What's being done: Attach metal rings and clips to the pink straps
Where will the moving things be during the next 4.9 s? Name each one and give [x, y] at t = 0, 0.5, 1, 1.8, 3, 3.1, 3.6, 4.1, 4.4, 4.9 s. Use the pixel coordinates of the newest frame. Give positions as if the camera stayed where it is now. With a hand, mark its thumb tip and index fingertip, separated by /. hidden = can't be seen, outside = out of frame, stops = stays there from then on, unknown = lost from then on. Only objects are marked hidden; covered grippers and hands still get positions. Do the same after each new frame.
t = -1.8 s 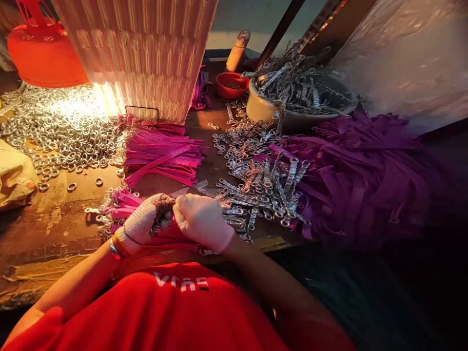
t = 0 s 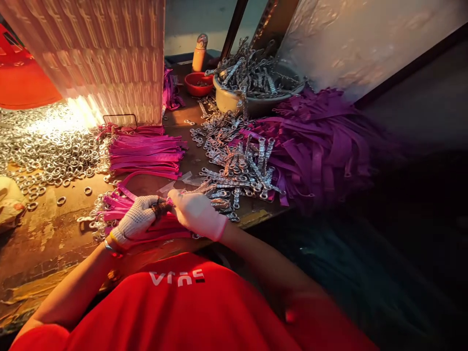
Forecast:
handful of metal rings: [158, 210] [152, 201] [154, 210] [148, 221] [148, 207] [150, 206] [150, 203] [150, 199] [150, 198] hidden
pink strap: hidden hidden hidden hidden hidden hidden hidden [134, 172] [132, 179] [124, 184]
metal clip: hidden hidden [203, 163] [162, 194] [156, 193] [156, 194] [180, 183] [183, 181] [166, 188] hidden
metal ring: hidden hidden hidden [157, 200] hidden hidden [177, 180] [179, 178] hidden hidden
left hand: [171, 206]/[165, 215] [161, 183]/[168, 188] [166, 195]/[172, 189] [158, 199]/[160, 206] [155, 195]/[156, 202] [156, 198]/[155, 205] [169, 184]/[169, 188] [171, 181]/[169, 184] [163, 186]/[164, 196] [157, 198]/[153, 203]
right hand: [174, 207]/[172, 200] [201, 169]/[205, 167] [203, 165]/[200, 163] [162, 192]/[161, 185] [159, 193]/[152, 181] [161, 195]/[152, 187] [180, 185]/[183, 190] [187, 181]/[181, 177] [172, 189]/[168, 190] [164, 193]/[163, 193]

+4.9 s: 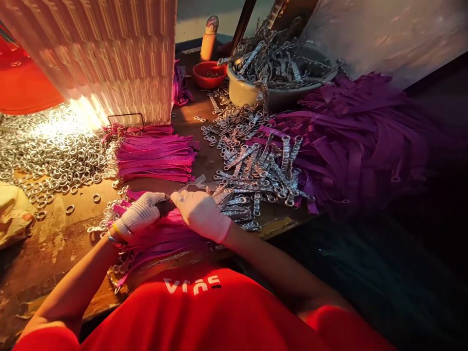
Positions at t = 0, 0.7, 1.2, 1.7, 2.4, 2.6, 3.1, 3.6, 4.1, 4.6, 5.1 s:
handful of metal rings: hidden hidden hidden [173, 208] [161, 217] [165, 225] [172, 207] [167, 209] [161, 210] [165, 214] [165, 209]
pink strap: hidden hidden hidden hidden hidden hidden hidden [140, 183] [148, 184] [150, 184] [153, 184]
metal clip: hidden hidden [226, 167] [179, 192] [176, 205] [177, 209] [198, 192] [205, 187] [176, 196] hidden hidden
metal ring: hidden hidden hidden hidden hidden [173, 210] [193, 189] [201, 185] hidden hidden hidden
left hand: [172, 209]/[167, 215] [173, 210]/[171, 219] [158, 199]/[160, 201] [182, 205]/[185, 206] [172, 209]/[171, 212] [177, 210]/[174, 218] [186, 190]/[185, 198] [179, 186]/[182, 185] [179, 194]/[171, 207] [177, 209]/[171, 216] [176, 196]/[179, 196]
right hand: [179, 203]/[176, 201] [179, 211]/[183, 207] [225, 168]/[224, 169] [182, 192]/[173, 181] [173, 207]/[172, 201] [180, 213]/[174, 210] [198, 197]/[194, 201] [209, 187]/[200, 184] [183, 199]/[178, 198] [181, 208]/[179, 200] [196, 188]/[201, 188]

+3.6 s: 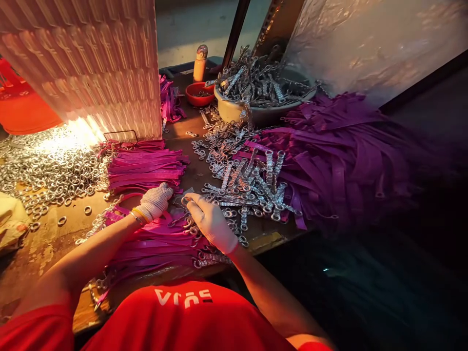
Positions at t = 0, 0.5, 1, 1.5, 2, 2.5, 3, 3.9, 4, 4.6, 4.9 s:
handful of metal rings: [148, 223] [142, 224] [147, 228] [147, 223] [145, 234] [150, 245] hidden hidden hidden hidden [151, 231]
pink strap: [132, 196] [137, 198] [138, 198] [141, 198] [141, 198] [141, 198] [141, 198] hidden hidden hidden hidden
pink strap: hidden hidden hidden hidden hidden hidden hidden hidden [142, 187] [142, 195] [142, 197]
metal clip: [187, 202] [160, 211] hidden hidden hidden hidden hidden hidden hidden hidden hidden
metal clip: hidden hidden hidden hidden [212, 176] [161, 216] [168, 225] [186, 207] [188, 204] [170, 216] [162, 220]
metal ring: hidden hidden hidden hidden hidden hidden [164, 224] [183, 205] [186, 201] hidden hidden
left hand: [167, 200]/[171, 199] [159, 209]/[153, 221] [158, 224]/[154, 230] [157, 211]/[163, 210] [158, 218]/[162, 217] [162, 220]/[162, 228] [168, 230]/[167, 233] unknown
right hand: [190, 203]/[183, 199] [166, 214]/[162, 212] [165, 222]/[164, 214] [181, 203]/[187, 202] [210, 176]/[208, 175] [162, 222]/[159, 218] [172, 226]/[167, 230] [188, 207]/[184, 204] [189, 206]/[184, 199] [167, 216]/[166, 214] [165, 228]/[165, 214]

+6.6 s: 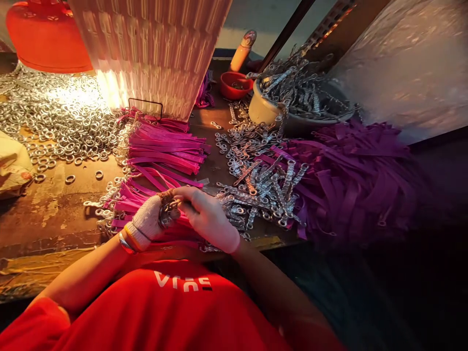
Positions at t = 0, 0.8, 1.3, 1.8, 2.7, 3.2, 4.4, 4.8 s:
handful of metal rings: [167, 212] [162, 218] [171, 220] [172, 211] [174, 195] [172, 203] [165, 201] [175, 203]
metal clip: [177, 201] [179, 198] [185, 208] [229, 184] [186, 190] hidden hidden hidden
metal clip: hidden hidden hidden hidden hidden hidden [223, 180] [190, 187]
metal ring: hidden hidden [183, 206] [225, 182] hidden hidden hidden hidden
left hand: [174, 197]/[177, 196] [178, 196]/[175, 208] [189, 208]/[177, 221] unknown
right hand: [182, 202]/[171, 193] [180, 201]/[179, 197] [189, 216]/[190, 223] [233, 186]/[226, 180] [190, 194]/[185, 192] [187, 200]/[184, 190] [226, 177]/[223, 178] [195, 191]/[191, 184]

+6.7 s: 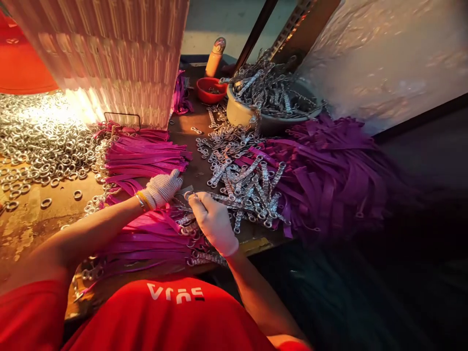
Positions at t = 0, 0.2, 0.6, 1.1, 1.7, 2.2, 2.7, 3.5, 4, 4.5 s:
handful of metal rings: hidden hidden [146, 213] [144, 220] hidden hidden [130, 231] [146, 248] [144, 236] hidden
pink strap: hidden hidden [136, 177] [137, 189] [135, 189] [149, 206] [151, 211] hidden hidden hidden
metal clip: [191, 197] [194, 195] [168, 199] [166, 204] [165, 209] hidden hidden hidden hidden hidden
metal clip: hidden hidden hidden hidden hidden hidden [215, 189] [161, 215] [158, 217] [190, 188]
metal ring: [187, 195] [191, 193] [166, 198] hidden hidden hidden hidden hidden hidden hidden
metal ring: hidden hidden hidden hidden hidden hidden hidden hidden [155, 217] [187, 187]
right hand: [194, 197]/[190, 201] [195, 198]/[190, 192] [175, 203]/[167, 196] [166, 209]/[163, 205] [166, 215]/[166, 203] [172, 217]/[179, 212] [213, 188]/[214, 187] [162, 217]/[157, 207] [160, 220]/[166, 221] [190, 189]/[186, 186]

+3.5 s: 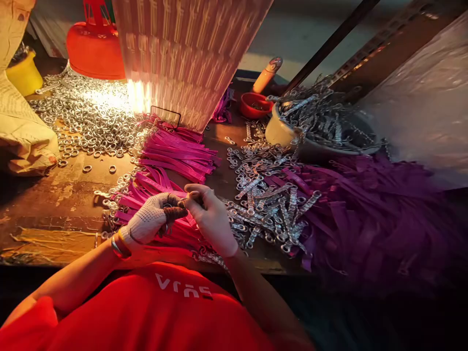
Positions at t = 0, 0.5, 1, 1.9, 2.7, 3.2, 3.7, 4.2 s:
pink strap: hidden hidden [173, 155] [168, 192] [175, 201] [174, 190] hidden hidden
metal clip: [186, 198] [181, 200] [215, 185] [185, 209] hidden hidden hidden hidden
metal clip: hidden hidden hidden hidden hidden [241, 191] [219, 209] [202, 219]
metal ring: hidden [178, 199] [213, 183] hidden hidden hidden hidden hidden
left hand: [188, 208]/[182, 210] [183, 192]/[174, 204] [199, 176]/[203, 173] [185, 221]/[179, 226] [150, 190]/[151, 189] [194, 202]/[194, 204] [202, 213]/[207, 217] [201, 223]/[199, 225]
right hand: [187, 199]/[184, 190] [182, 203]/[186, 207] [216, 185]/[211, 182] [187, 214]/[184, 205] [197, 223]/[206, 220] [242, 194]/[240, 193] [222, 215]/[218, 201] [201, 226]/[192, 212]

